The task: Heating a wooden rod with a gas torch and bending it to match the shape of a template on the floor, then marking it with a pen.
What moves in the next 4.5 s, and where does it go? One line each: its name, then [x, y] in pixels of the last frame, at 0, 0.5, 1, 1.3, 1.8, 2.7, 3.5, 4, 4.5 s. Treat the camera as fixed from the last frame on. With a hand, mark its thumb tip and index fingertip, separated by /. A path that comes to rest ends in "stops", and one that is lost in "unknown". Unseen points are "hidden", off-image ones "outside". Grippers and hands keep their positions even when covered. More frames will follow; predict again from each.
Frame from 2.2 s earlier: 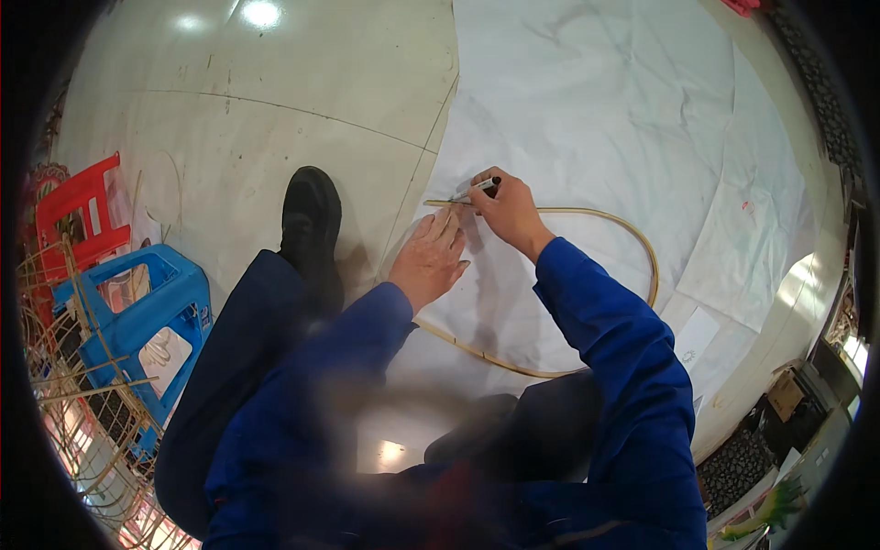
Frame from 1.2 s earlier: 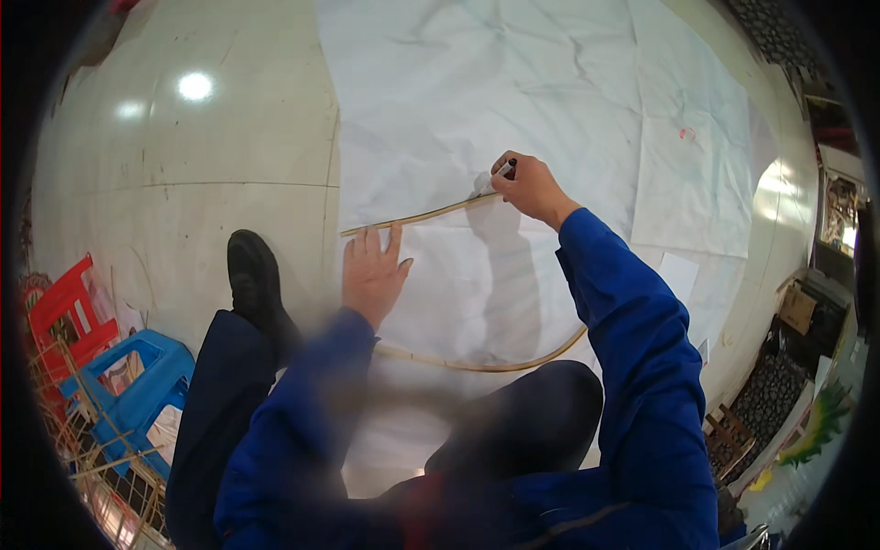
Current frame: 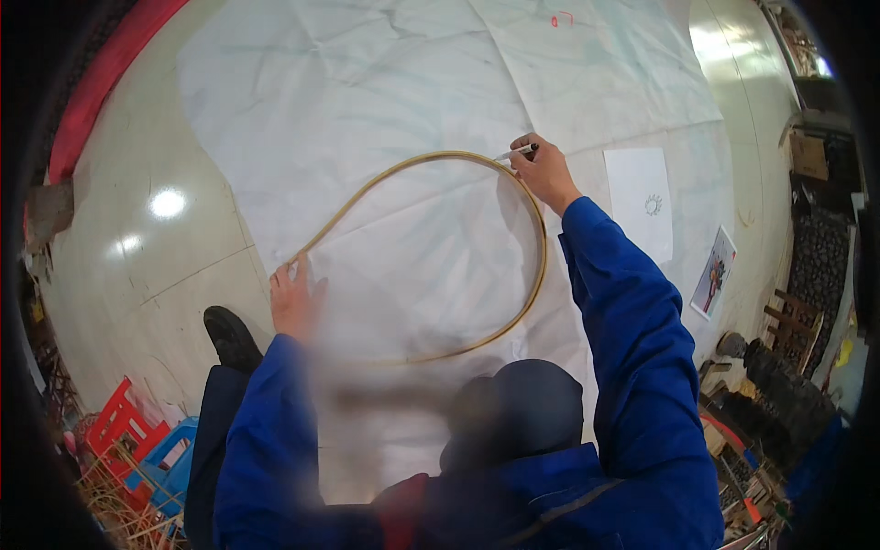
marker pen: [518, 151] [553, 213] [553, 284] [532, 323] [526, 347] [539, 315] [445, 384] [359, 385] [345, 376]
left hand: [321, 283]/[301, 253] [317, 283]/[296, 252] [314, 282]/[295, 249] [311, 284]/[293, 251] [303, 281]/[288, 245] [307, 282]/[290, 244] [341, 387]/[327, 365] [330, 385]/[320, 362] [328, 385]/[323, 359]
right hand: [514, 156]/[515, 152] [548, 216]/[550, 206] [545, 287]/[552, 276] [528, 325]/[536, 314] [520, 349]/[527, 337] [534, 320]/[541, 312] [442, 386]/[433, 377] [379, 400]/[362, 392] [361, 389]/[344, 378]

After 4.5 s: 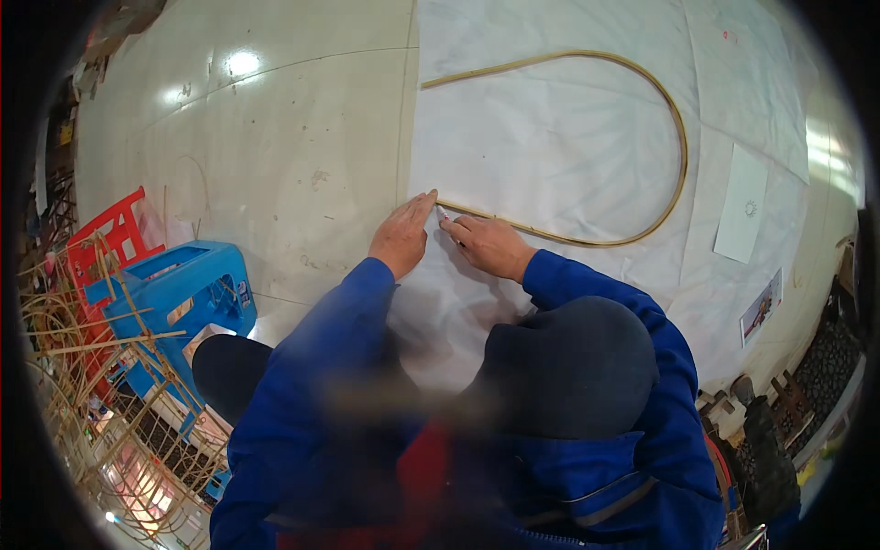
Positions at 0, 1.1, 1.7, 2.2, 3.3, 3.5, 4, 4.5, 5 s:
marker pen: [448, 223] [598, 260] [651, 239] [681, 207] [492, 88] [481, 81] [470, 85] [557, 61] [636, 72]
left hand: [417, 230]/[432, 194] [424, 236]/[439, 203] [433, 235]/[446, 207] [430, 236]/[441, 205] [440, 144]/[436, 109] [435, 120]/[435, 92] [440, 131]/[439, 112] [444, 138]/[435, 119] [444, 139]/[432, 125]
right hand: [460, 245]/[446, 225] [596, 268]/[598, 255] [649, 239]/[650, 237] [679, 208]/[679, 210] [498, 93]/[498, 82] [488, 87]/[486, 75] [480, 91]/[478, 84] [562, 66]/[564, 62] [642, 78]/[644, 74]

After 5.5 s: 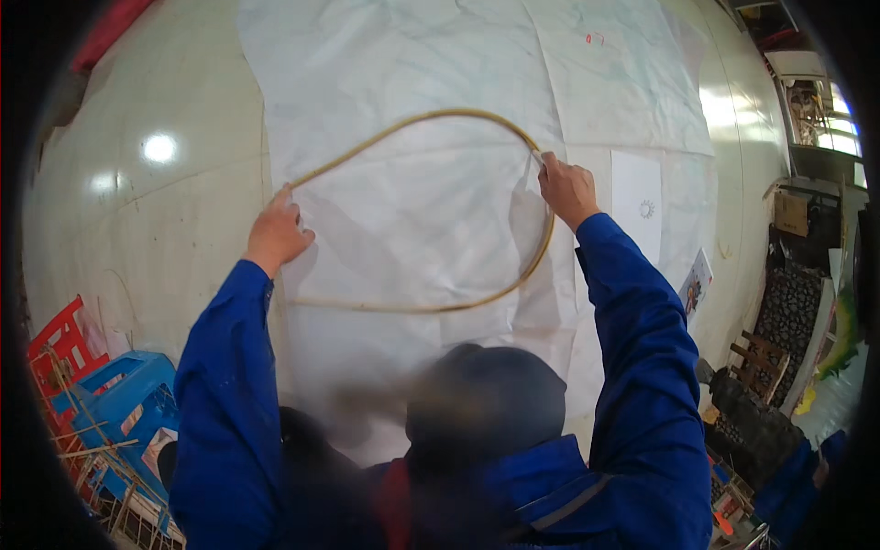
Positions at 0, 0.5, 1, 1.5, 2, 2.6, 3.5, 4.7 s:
marker pen: [539, 159] [550, 218] [526, 280] [511, 285] [463, 302] [330, 288] [448, 287] [423, 298]
left hand: [303, 232]/[290, 226] [306, 230]/[294, 222] [306, 228]/[294, 215] [329, 323]/[326, 300] [333, 335]/[328, 305] stops
right hand: [544, 170]/[548, 168] [555, 226]/[556, 214] [531, 288]/[536, 282] [511, 287]/[518, 283] [463, 305]/[470, 298] [329, 296]/[339, 287] [428, 286]/[434, 289] [410, 297]/[410, 298]

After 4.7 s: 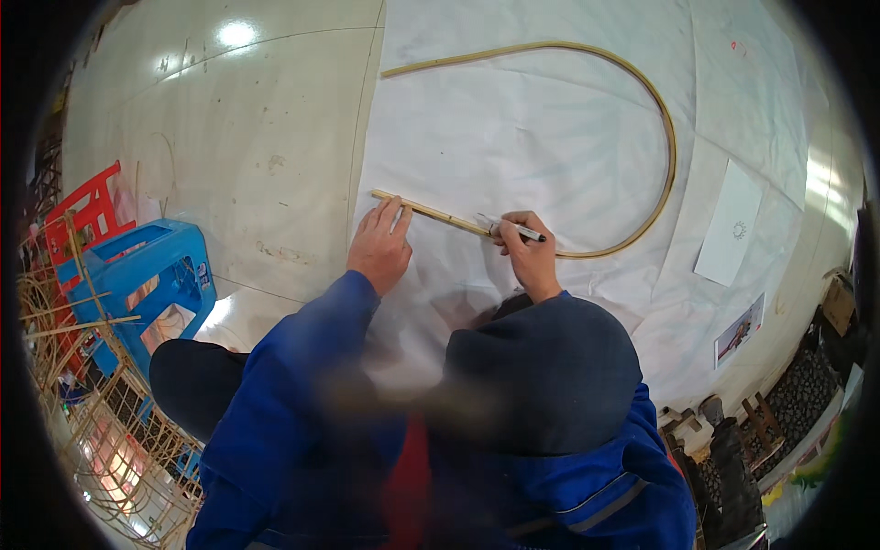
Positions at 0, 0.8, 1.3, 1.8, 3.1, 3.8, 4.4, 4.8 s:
U-shaped bamboo rod: [672, 154] [672, 154] [672, 154] [672, 154] [666, 123] [664, 155] [642, 133] [636, 122]
marker pen: [517, 228] [483, 224] [524, 199] [564, 23] [473, 46] [458, 44] [645, 298] [694, 275]
left hand: [403, 240]/[408, 208] [401, 240]/[407, 208] [404, 240]/[408, 209] [400, 143]/[388, 115] [416, 72]/[428, 105] [395, 79]/[402, 108] [445, 68]/[446, 49] [450, 174]/[453, 152]
right hand: [504, 223]/[502, 224] [473, 220]/[471, 221] [513, 197]/[510, 194] [551, 23]/[543, 19] [460, 47]/[460, 54] [445, 45]/[444, 48] [638, 291]/[649, 288] [681, 266]/[700, 271]

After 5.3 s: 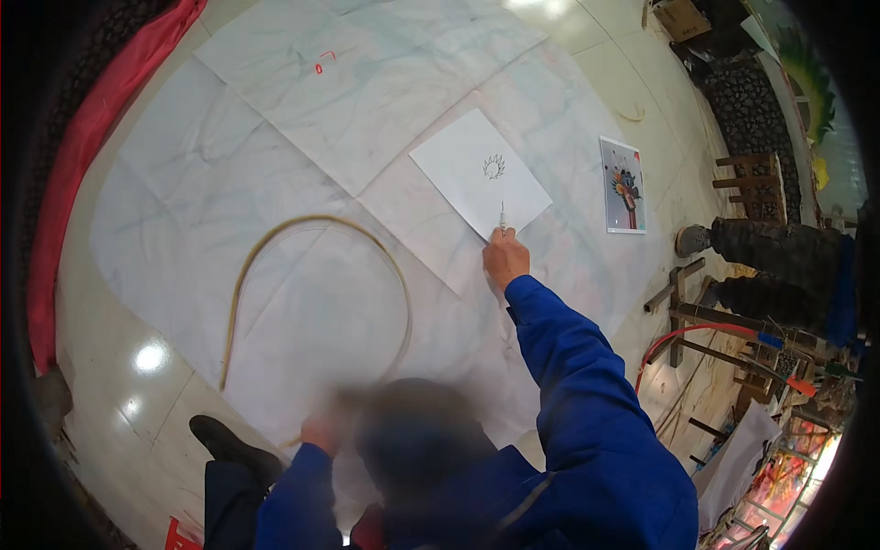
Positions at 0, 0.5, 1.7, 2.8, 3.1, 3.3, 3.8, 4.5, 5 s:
U-shaped bamboo rod: [337, 220] [143, 231] [145, 446] stops
marker pen: [502, 219] [511, 214] [335, 401] [315, 394] [313, 393] [316, 391] [312, 402] [311, 397] [313, 393]
white paper sheet with a sketch: [481, 176] [481, 176] [286, 402] stops
left hand: [338, 420]/[335, 410] [168, 397]/[161, 379] [306, 420]/[305, 414] stops
right hand: [492, 246]/[497, 239] [501, 235]/[505, 230] [327, 401]/[314, 395] [306, 400]/[300, 387] [305, 398]/[299, 385] [306, 395]/[302, 382] [305, 406]/[297, 394] [303, 402]/[298, 391] [305, 398]/[300, 385]

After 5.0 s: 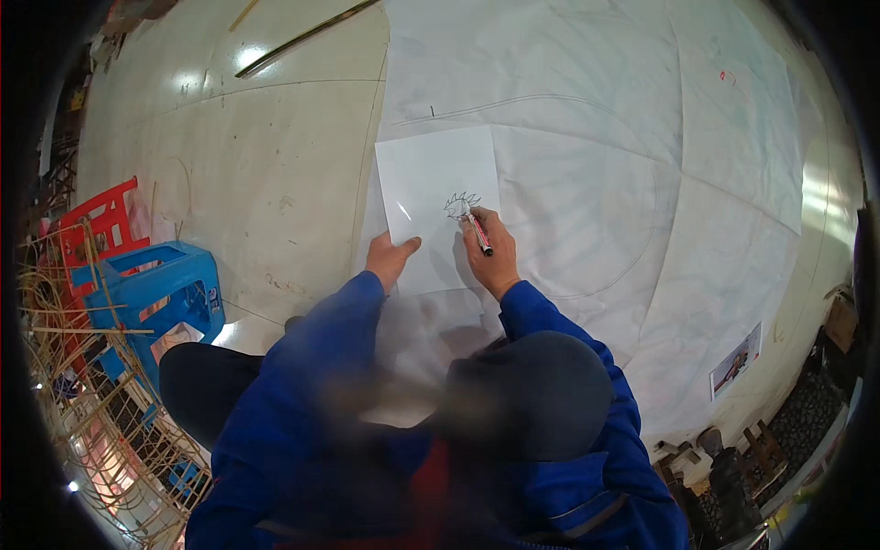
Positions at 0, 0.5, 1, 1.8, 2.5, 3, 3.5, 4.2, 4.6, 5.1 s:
marker pen: [478, 232] [485, 233] [491, 238] [492, 246] [478, 248] [517, 286] [506, 273] [536, 248] [537, 259] [530, 266]
white paper sheet with a sketch: [439, 208] [438, 207] [438, 208] [440, 208] [440, 207] [359, 164] [299, 157] [299, 157] [290, 153] [281, 148]
left hand: [419, 240]/[417, 234] [418, 239]/[417, 234] [419, 239]/[416, 235] [419, 239]/[417, 234] [419, 240]/[417, 234] [343, 200]/[345, 194] [364, 212]/[350, 191] [400, 229]/[374, 195] [340, 209]/[327, 180] [317, 194]/[316, 183]
right hand: [466, 227]/[473, 212] [473, 226]/[480, 214] [478, 230]/[486, 219] [479, 240]/[485, 228] [466, 244]/[470, 230] [503, 284]/[509, 267] [504, 280]/[511, 256] [520, 244]/[525, 243] [530, 251]/[530, 238] [521, 259]/[520, 246]

